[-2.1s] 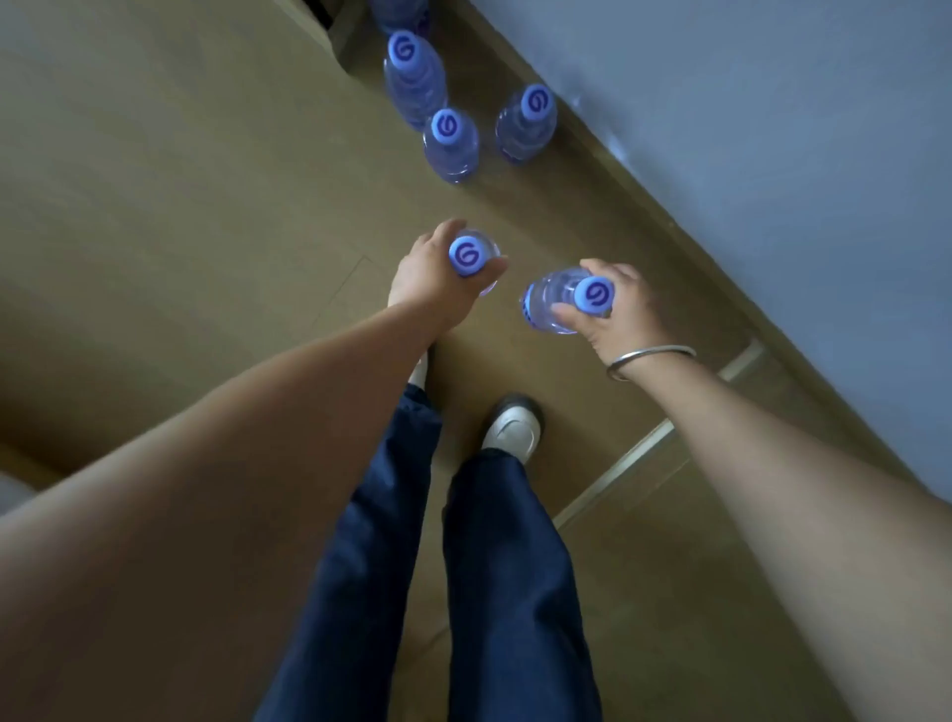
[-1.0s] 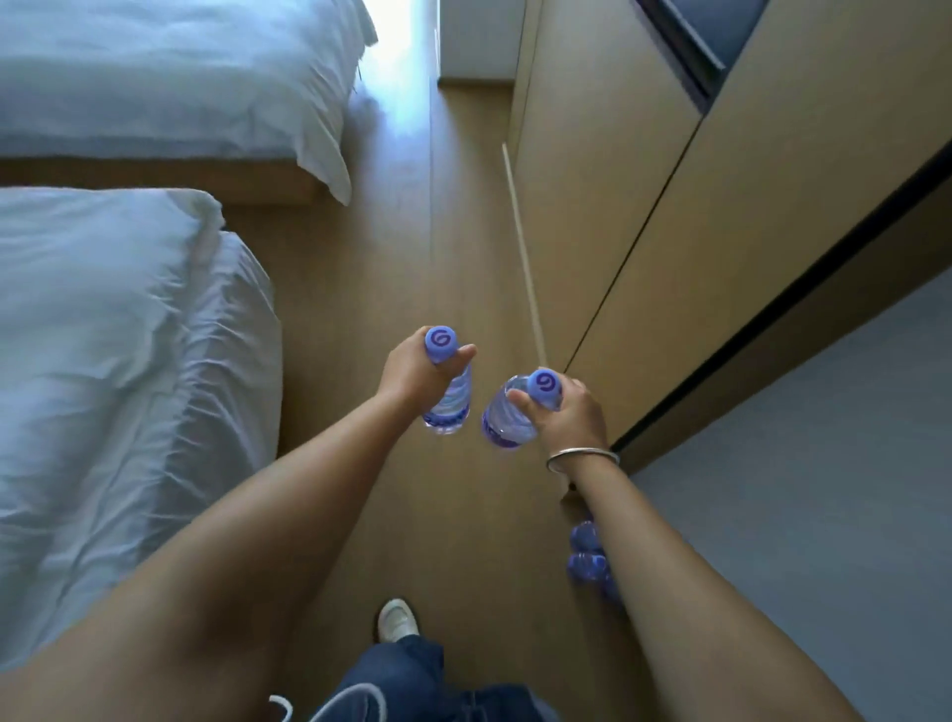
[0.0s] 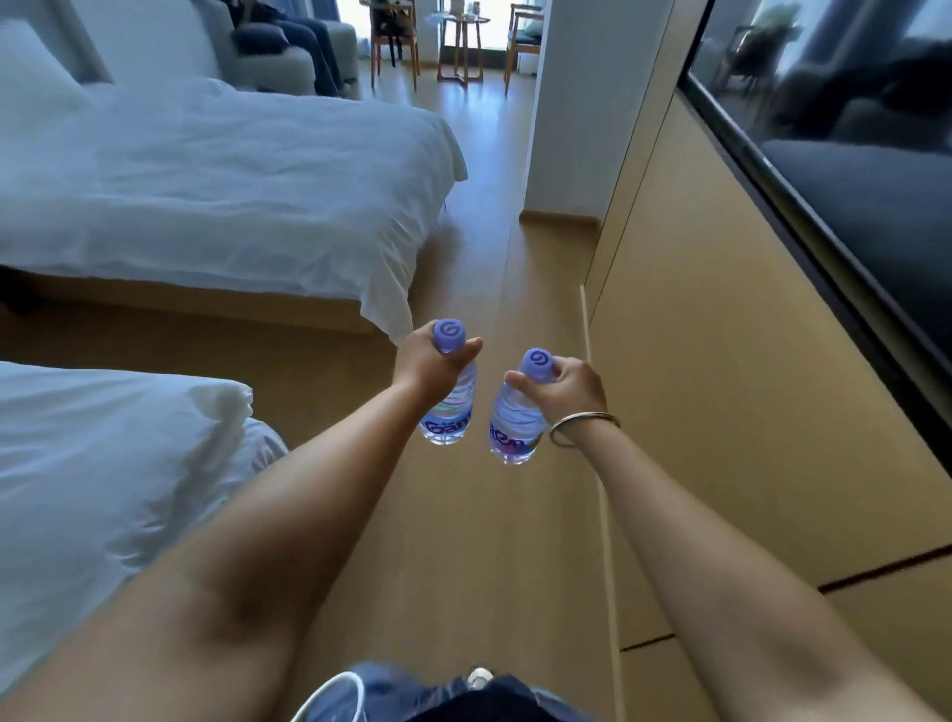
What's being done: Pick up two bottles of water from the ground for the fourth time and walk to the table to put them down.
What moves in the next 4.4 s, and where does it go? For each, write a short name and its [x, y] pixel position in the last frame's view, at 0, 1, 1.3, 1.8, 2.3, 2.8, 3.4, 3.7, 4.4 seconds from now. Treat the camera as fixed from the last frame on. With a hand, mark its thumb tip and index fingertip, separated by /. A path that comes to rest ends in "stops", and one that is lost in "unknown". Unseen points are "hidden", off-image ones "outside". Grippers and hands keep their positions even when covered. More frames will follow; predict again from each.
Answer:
clear water bottle with purple cap: [448, 386] [460, 197] [474, 171] [501, 122] [484, 98] [471, 88] [485, 60] [478, 58] [474, 35]
clear water bottle with purple cap: [521, 409] [509, 212] [514, 191] [533, 131] [512, 107] [496, 84] [503, 63] [495, 59] [493, 36]
left hand: [480, 335]/[462, 347] [483, 169]/[470, 178] [495, 147]/[483, 154] [513, 102]/[505, 109] [498, 80]/[491, 87] [483, 68]/[474, 78] [493, 46]/[487, 51] [485, 43]/[479, 50] [483, 25]/[478, 27]
right hand: [505, 372]/[522, 385] [502, 190]/[514, 201] [506, 171]/[517, 180] [524, 117]/[532, 121] [504, 95]/[511, 100] [490, 72]/[495, 78] [496, 52]/[500, 57] [488, 50]/[494, 55] [490, 27]/[494, 33]

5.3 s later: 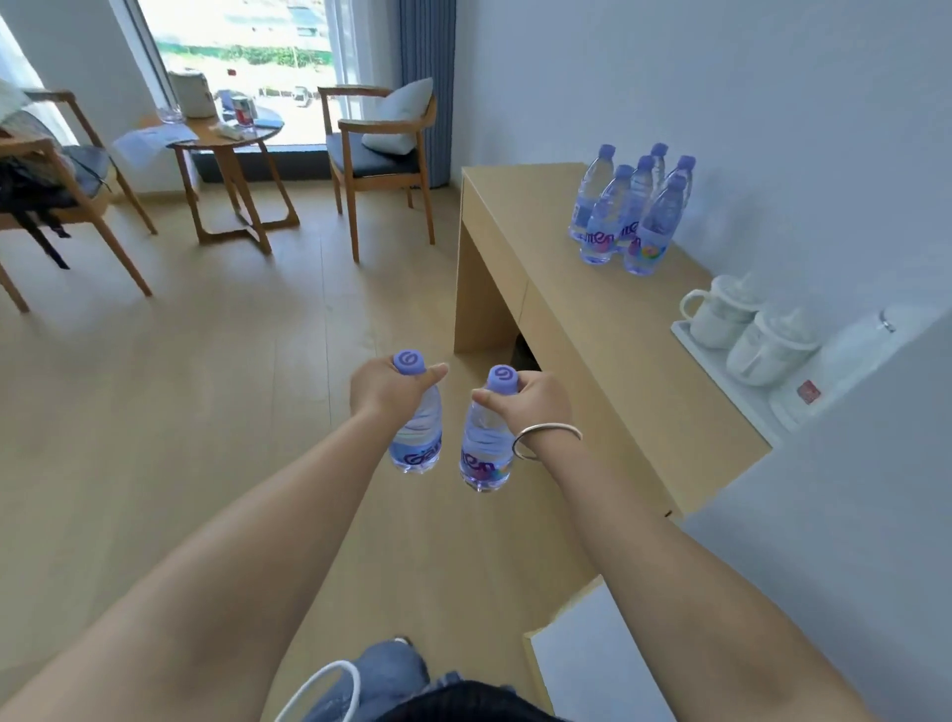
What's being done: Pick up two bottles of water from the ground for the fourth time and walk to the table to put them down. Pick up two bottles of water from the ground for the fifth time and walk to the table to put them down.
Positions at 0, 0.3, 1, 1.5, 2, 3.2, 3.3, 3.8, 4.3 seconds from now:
clear water bottle with purple cap: [414, 414] [436, 293] [583, 201] [647, 218] [634, 233] hidden hidden hidden hidden
clear water bottle with purple cap: [489, 432] [506, 324] [618, 221] [663, 239] [666, 252] hidden hidden hidden hidden
left hand: [447, 360]/[424, 380] [471, 253]/[444, 268] [618, 175]/[594, 176] [684, 195]/[663, 198] [661, 226]/[638, 213] outside outside outside unknown
right hand: [472, 391]/[503, 411] [498, 286]/[512, 301] [617, 194]/[634, 208] [666, 221]/[681, 231] [665, 223]/[697, 248] outside outside outside unknown

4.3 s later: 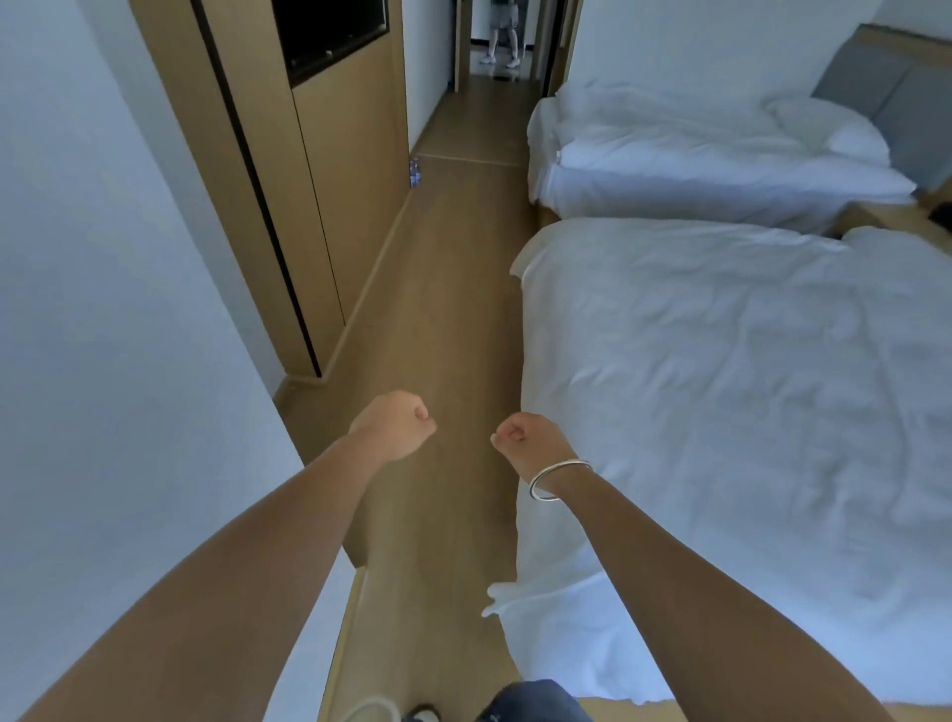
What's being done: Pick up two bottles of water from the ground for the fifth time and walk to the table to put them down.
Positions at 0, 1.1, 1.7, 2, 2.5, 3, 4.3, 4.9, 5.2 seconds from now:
left hand: [430, 419]/[428, 422] [467, 186]/[463, 191] [454, 138]/[451, 142] [468, 126]/[464, 130] [472, 108]/[467, 111] [461, 85]/[458, 89] [440, 87]/[436, 92] [426, 123]/[419, 128] [423, 156]/[416, 162]
right hand: [496, 433]/[500, 441] [505, 201]/[501, 208] [482, 142]/[481, 146] [490, 126]/[489, 131] [497, 104]/[496, 108] [480, 80]/[480, 85] [456, 75]/[457, 79] [438, 111]/[438, 115] [434, 144]/[432, 149]

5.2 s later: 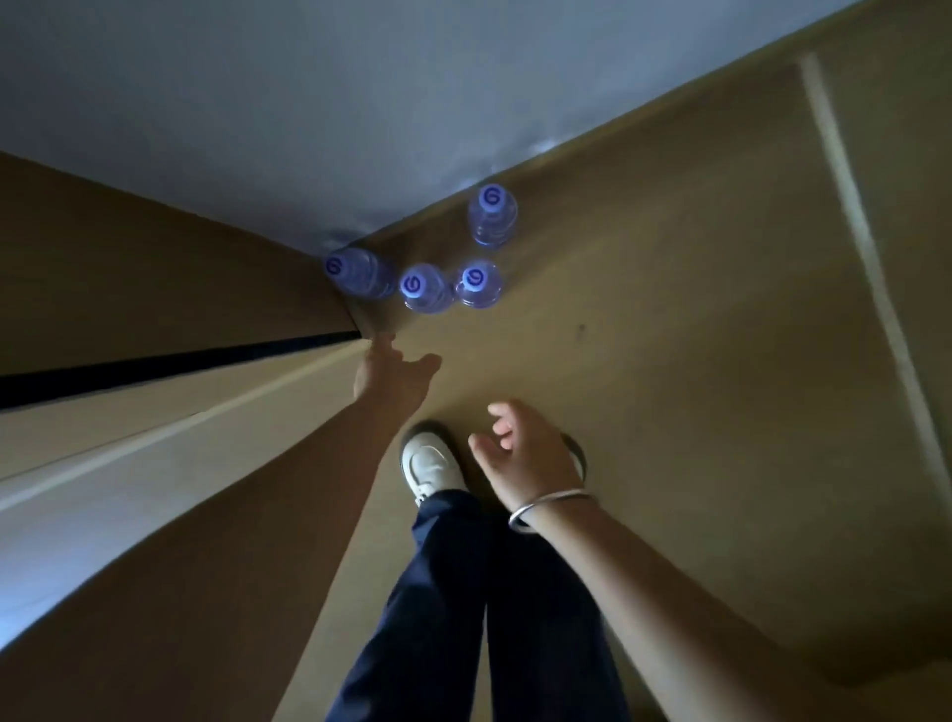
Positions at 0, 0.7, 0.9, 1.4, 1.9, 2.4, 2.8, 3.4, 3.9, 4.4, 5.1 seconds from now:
clear water bottle with purple cap: [425, 289] [425, 283] [427, 306] [368, 402] hidden hidden hidden hidden hidden hidden hidden
clear water bottle with purple cap: [478, 283] [476, 280] [484, 301] [481, 426] hidden hidden hidden hidden hidden hidden hidden
left hand: [439, 358]/[393, 338] [449, 296]/[427, 275] [447, 319]/[426, 295] [396, 421]/[347, 381] unknown
right hand: [471, 432]/[485, 404] [455, 305]/[464, 264] [464, 321]/[469, 286] [440, 488]/[460, 390] unknown

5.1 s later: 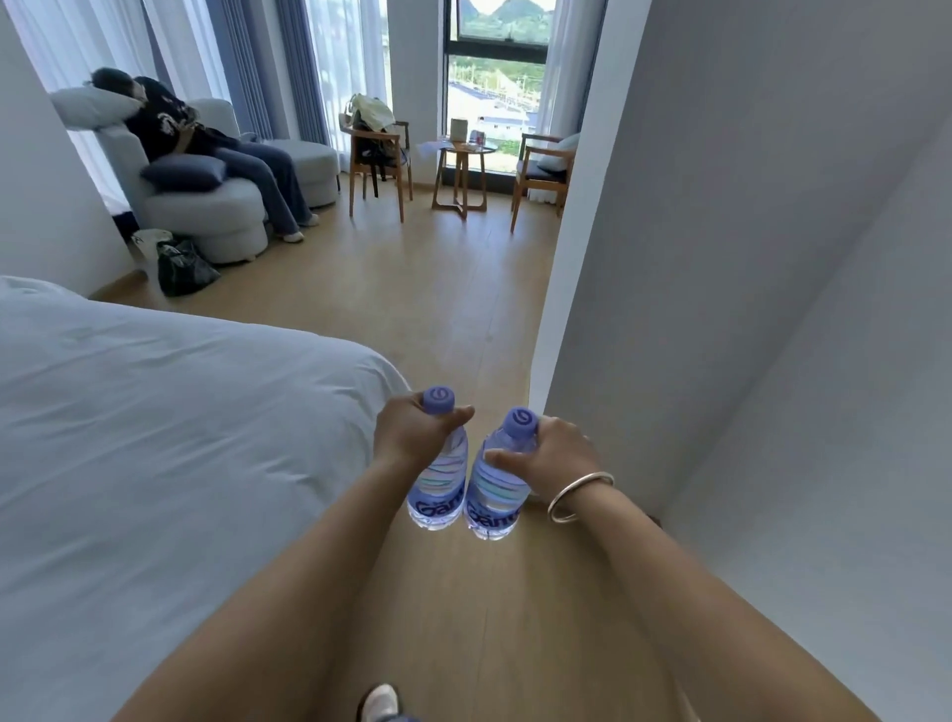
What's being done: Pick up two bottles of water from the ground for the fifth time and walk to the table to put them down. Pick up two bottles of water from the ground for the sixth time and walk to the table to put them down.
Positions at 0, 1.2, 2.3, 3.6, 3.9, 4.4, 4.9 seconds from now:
clear water bottle with purple cap: [437, 462] [462, 209] [500, 156] [603, 153] stops
clear water bottle with purple cap: [501, 476] [487, 216] [519, 168] [611, 167] stops
left hand: [471, 405]/[458, 412] [478, 186]/[469, 189] [515, 144]/[508, 147] [620, 150]/[610, 147] [631, 139]/[630, 140] [621, 145]/[622, 147] [593, 159]/[601, 161]
right hand: [483, 448]/[508, 445] [480, 196]/[494, 202] [517, 154]/[524, 161] [617, 156]/[617, 163] [619, 155]/[620, 160] [611, 158]/[614, 165] [580, 169]/[586, 178]

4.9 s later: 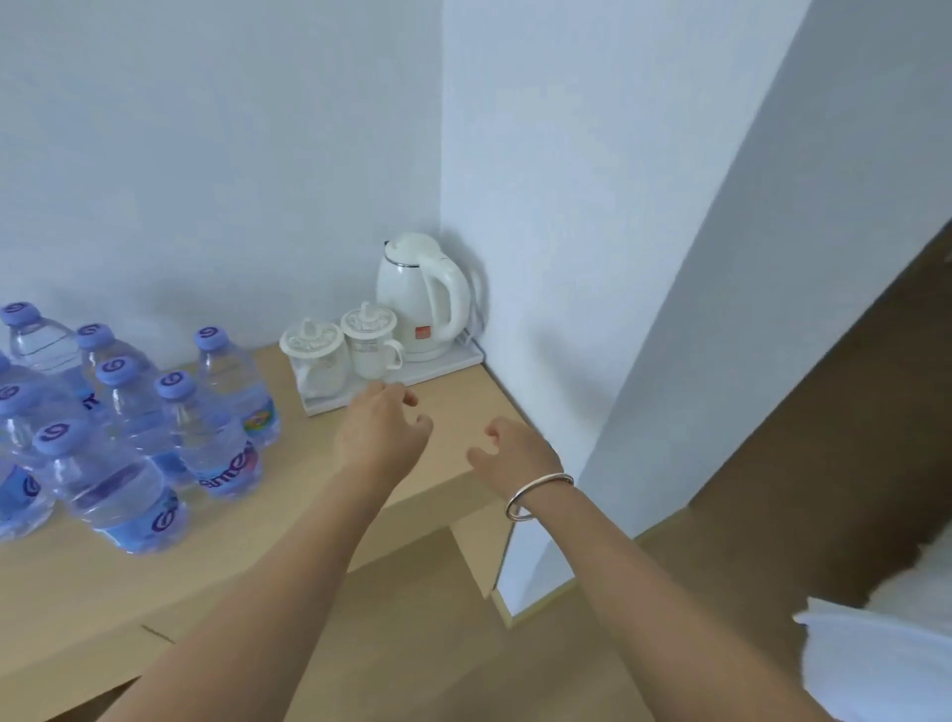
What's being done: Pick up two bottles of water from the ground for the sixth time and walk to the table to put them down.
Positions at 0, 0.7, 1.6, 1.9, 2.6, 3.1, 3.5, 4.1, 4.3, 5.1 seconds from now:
left hand: [419, 408]/[409, 392] [892, 447]/[876, 429] outside outside outside outside outside outside outside outside
right hand: [470, 445]/[483, 426] [912, 504]/[920, 508] outside outside outside outside outside outside outside outside

